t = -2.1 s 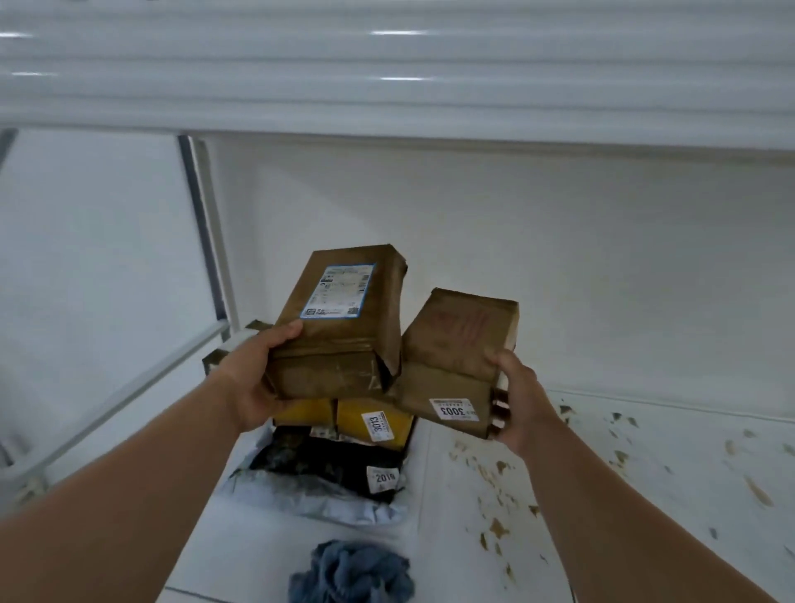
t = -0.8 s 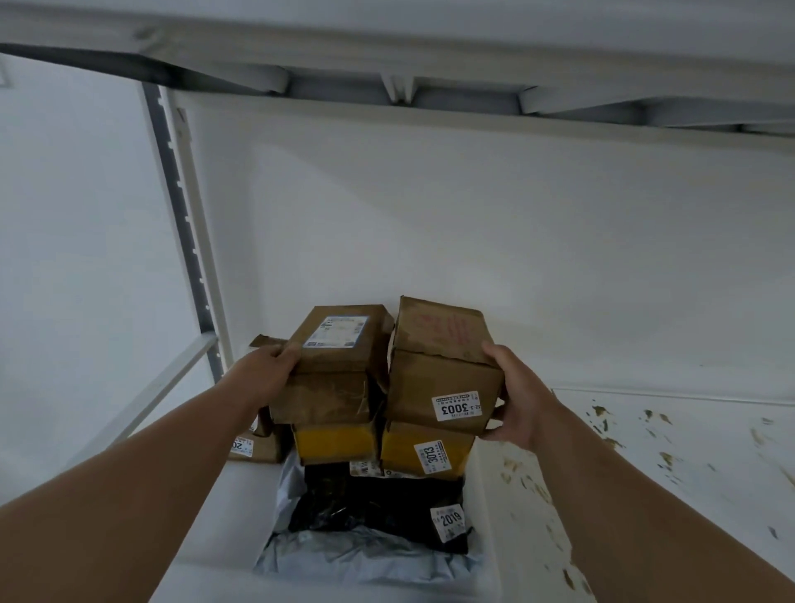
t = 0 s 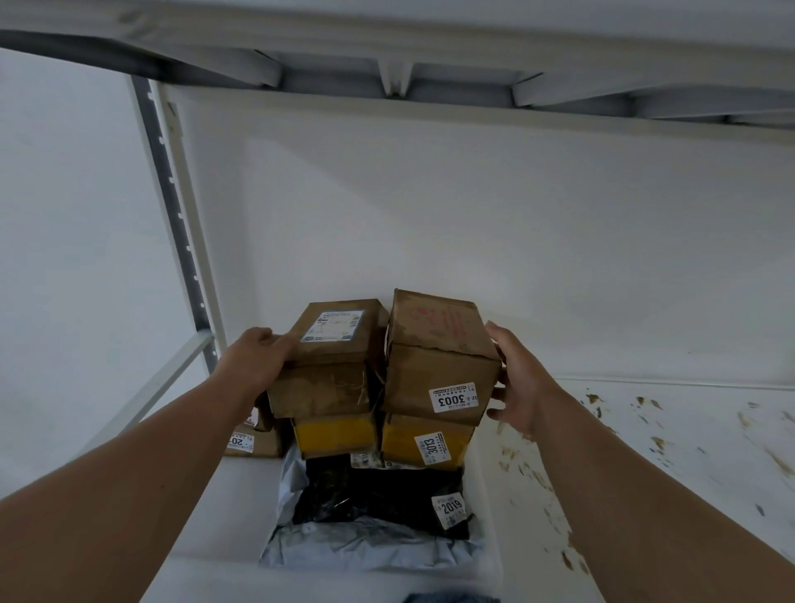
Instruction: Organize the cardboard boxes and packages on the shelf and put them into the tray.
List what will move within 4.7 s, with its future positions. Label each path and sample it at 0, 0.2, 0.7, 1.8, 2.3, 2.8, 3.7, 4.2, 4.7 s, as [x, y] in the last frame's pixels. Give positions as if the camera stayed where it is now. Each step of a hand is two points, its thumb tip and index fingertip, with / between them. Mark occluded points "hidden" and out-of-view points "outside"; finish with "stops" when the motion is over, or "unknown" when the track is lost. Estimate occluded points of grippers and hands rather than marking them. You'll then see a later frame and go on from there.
brown cardboard box with blue-edged label: [329, 356] [339, 384] stops
flat brown cardboard box with white labels: hidden hidden outside outside outside [425, 291] [341, 328] [341, 342] [341, 342]
blue rag: [450, 598] [450, 598] [450, 598] [450, 598] [450, 598] [450, 598] [450, 598] outside outside
left hand: [299, 329]/[273, 329] [309, 312]/[281, 306] [611, 315]/[581, 294] outside [717, 371]/[698, 350] [374, 289]/[347, 300] [362, 355]/[328, 333] [423, 546]/[419, 557] outside
right hand: [484, 326]/[470, 348] [493, 325]/[478, 348] [640, 392]/[625, 407] outside [772, 394]/[744, 359] [439, 313]/[432, 305] [467, 338]/[468, 330] outside/[467, 598] [624, 569]/[627, 572]

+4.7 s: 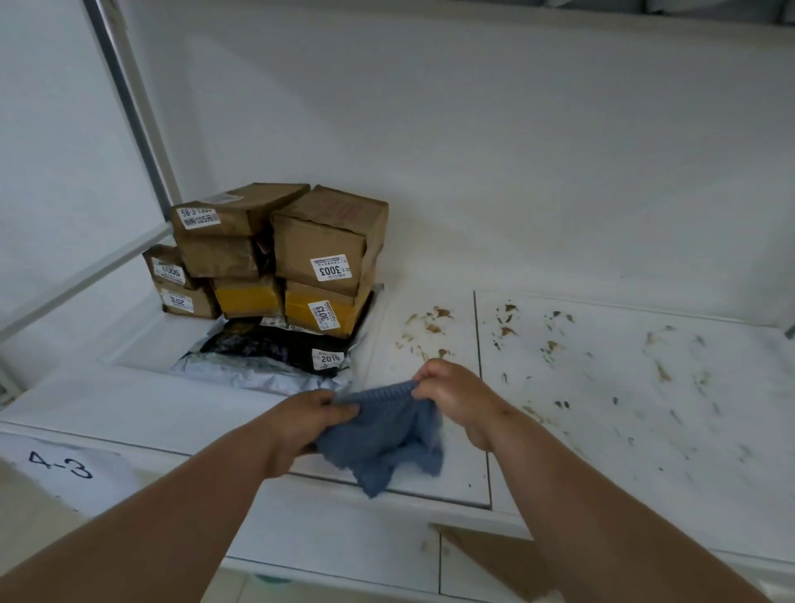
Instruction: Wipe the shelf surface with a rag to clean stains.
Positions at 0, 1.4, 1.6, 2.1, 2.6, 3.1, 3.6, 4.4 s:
blue rag: [383, 435] [420, 440] [422, 415] [422, 420] [424, 423] [431, 419] [433, 399] [428, 370]
left hand: [364, 409]/[353, 416] [417, 438]/[408, 399] [420, 409]/[410, 373] [425, 423]/[417, 382] [423, 427]/[421, 387] [435, 417]/[431, 386] [434, 396]/[435, 362] [424, 372]/[427, 343]
right hand: [413, 390]/[412, 390] [423, 473]/[420, 450] [424, 425]/[417, 401] [423, 450]/[422, 429] [424, 451]/[426, 433] [433, 450]/[436, 429] [432, 420]/[436, 398] [428, 383]/[425, 352]

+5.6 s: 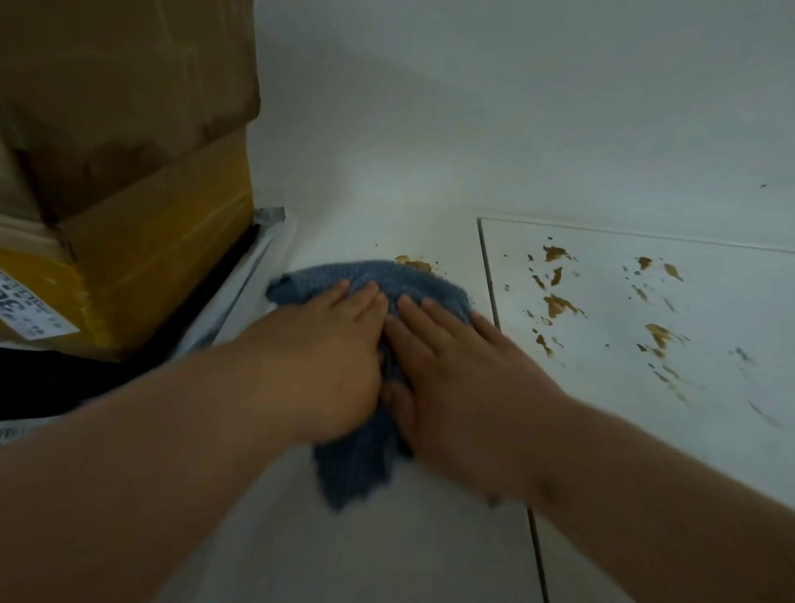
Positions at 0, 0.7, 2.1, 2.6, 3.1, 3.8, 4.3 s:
blue rag: [379, 361] [403, 297] [370, 281] [411, 281] [387, 281] [355, 276] [381, 222]
left hand: [369, 354]/[379, 282] [402, 230]/[391, 238] [314, 262]/[337, 248] [329, 268]/[353, 239] [318, 263]/[343, 239] [299, 264]/[329, 246] [279, 285]/[315, 261]
right hand: [386, 365]/[380, 293] [425, 231]/[414, 234] [338, 309]/[313, 268] [381, 301]/[358, 252] [336, 300]/[320, 244] [299, 320]/[279, 264] [350, 239]/[346, 206]

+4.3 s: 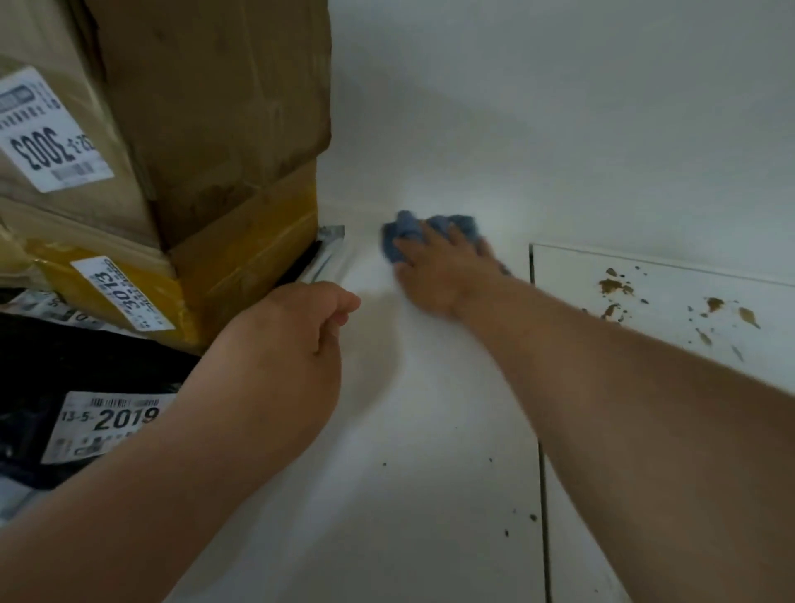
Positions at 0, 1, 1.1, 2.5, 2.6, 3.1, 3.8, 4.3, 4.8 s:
blue rag: [432, 242] [465, 333] [431, 365] outside outside outside [590, 496] [598, 575] outside
left hand: [331, 303]/[364, 282] [251, 371]/[296, 351] [253, 400]/[296, 375] outside outside outside/[439, 601] [473, 589]/[486, 526] outside/[507, 558] outside
right hand: [400, 258]/[401, 225] [450, 349]/[428, 308] [406, 400]/[385, 335] outside outside/[555, 548] outside/[534, 527] [532, 542]/[528, 439] outside/[527, 502] outside/[577, 564]

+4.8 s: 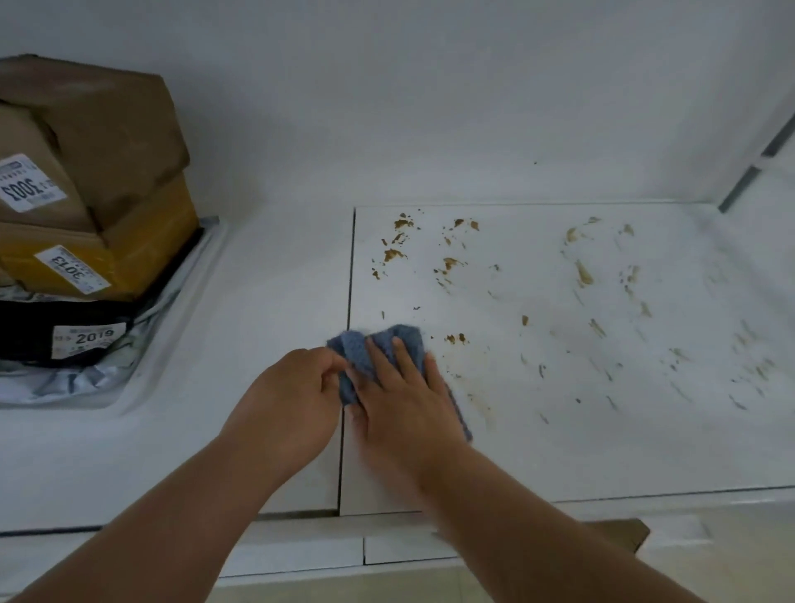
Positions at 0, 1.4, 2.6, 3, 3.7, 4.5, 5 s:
blue rag: [383, 366] [450, 325] [386, 268] [390, 273] [417, 231] [397, 218] [425, 213]
left hand: [331, 359]/[349, 352] [351, 322]/[359, 305] [336, 288]/[345, 272] [343, 277]/[353, 267] [355, 259]/[365, 245] [365, 247]/[367, 246] unknown
right hand: [350, 389]/[349, 338] [421, 356]/[418, 316] [374, 281]/[366, 258] [377, 287]/[365, 264] [407, 246]/[402, 229] [394, 229]/[380, 214] unknown

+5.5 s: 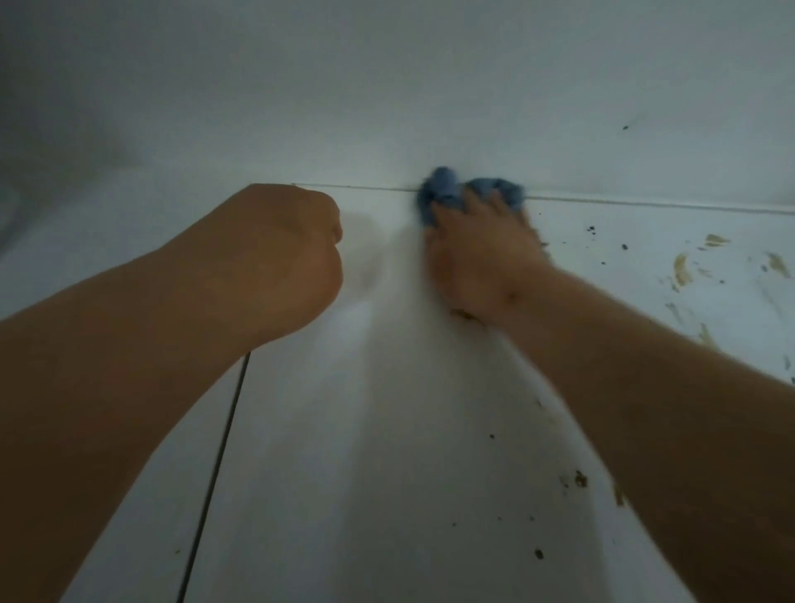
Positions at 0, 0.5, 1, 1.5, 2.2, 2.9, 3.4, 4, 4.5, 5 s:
blue rag: [467, 201] [502, 219] [450, 259] [487, 282] [568, 322] [482, 397] [429, 444] [370, 289] [402, 247] [453, 264]
left hand: [330, 230]/[331, 240] [348, 249]/[352, 255] [344, 269]/[364, 251] [389, 281]/[402, 267] [521, 329]/[505, 322] unknown
right hand: [447, 229]/[439, 202] [485, 250]/[461, 224] [439, 295]/[420, 241] [493, 311]/[453, 288] [668, 143]/[549, 189] unknown

